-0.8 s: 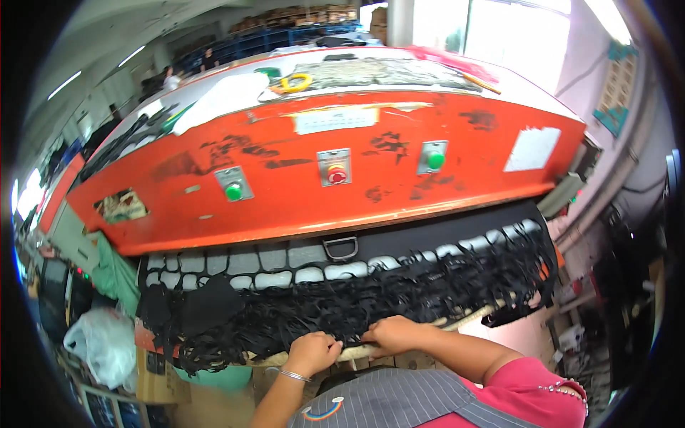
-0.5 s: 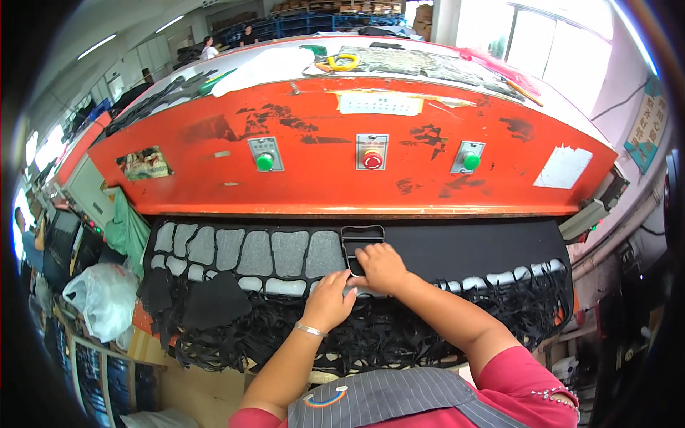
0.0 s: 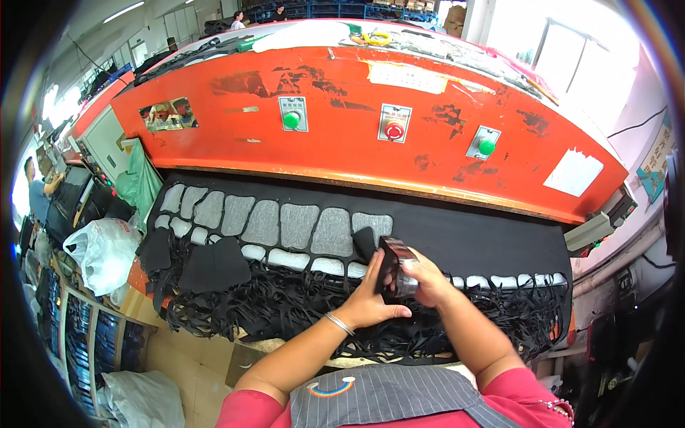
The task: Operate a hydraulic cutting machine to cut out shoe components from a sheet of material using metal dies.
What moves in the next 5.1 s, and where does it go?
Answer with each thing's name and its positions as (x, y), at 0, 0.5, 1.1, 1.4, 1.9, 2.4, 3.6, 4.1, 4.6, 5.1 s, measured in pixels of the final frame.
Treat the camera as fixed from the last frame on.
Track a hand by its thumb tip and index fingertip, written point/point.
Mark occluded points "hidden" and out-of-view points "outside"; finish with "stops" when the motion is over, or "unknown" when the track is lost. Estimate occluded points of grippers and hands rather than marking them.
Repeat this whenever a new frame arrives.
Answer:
metal cutting die: (398, 267) (444, 247) (427, 248) (426, 248) (438, 253) (438, 253) hidden (414, 197) (416, 208) (417, 217)
black cut shoe piece: (366, 243) (366, 236) (364, 233) (380, 239) (372, 305) (309, 280) (229, 261) stops
sliding cutting board with black sheet: (348, 272) (348, 272) (348, 272) (348, 272) (348, 272) (348, 272) (348, 272) (348, 272) (348, 272) (368, 256)
left hand: (408, 312)/(390, 256) (357, 229)/(359, 229) (375, 233)/(358, 213) (377, 234)/(374, 229) (363, 292)/(373, 276) (306, 262)/(307, 250) (384, 266)/(387, 249) (316, 172)/(319, 168) (350, 230)/(341, 238) (381, 281)/(373, 282)
right hand: (405, 260)/(393, 255) (425, 252)/(438, 244) (436, 240)/(442, 222) (435, 239)/(442, 223) (388, 294)/(380, 277) (388, 282)/(385, 267) unknown

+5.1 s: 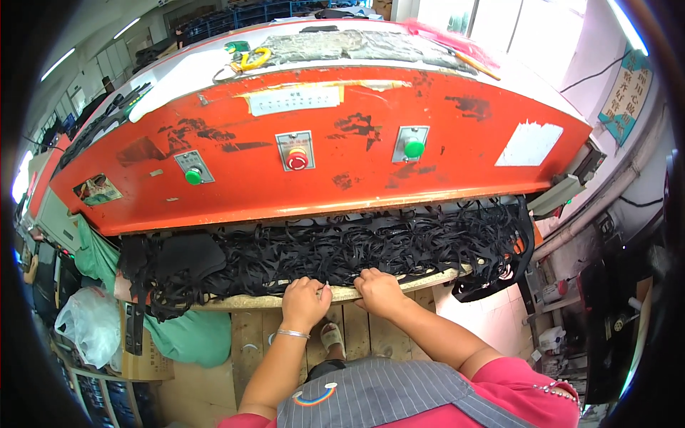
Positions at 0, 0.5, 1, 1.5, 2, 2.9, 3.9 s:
metal cutting die: (346, 227) (350, 231) (357, 262) (403, 241) (392, 252) (393, 238) hidden
black cut shoe piece: hidden hidden hidden (355, 253) (234, 309) (205, 292) (191, 247)
sliding cutting board with black sheet: (321, 244) (332, 288) stops
left hand: (327, 288)/(321, 289) (305, 255)/(311, 255) (320, 229)/(341, 238) (345, 258)/(345, 250) (233, 311)/(207, 297) (198, 300)/(198, 298) (297, 242)/(292, 235)
right hand: (361, 303)/(363, 289) (319, 254)/(336, 233) (331, 246)/(339, 243) (415, 259)/(412, 255) (399, 284)/(407, 265) (399, 270)/(406, 253) (401, 282)/(412, 272)

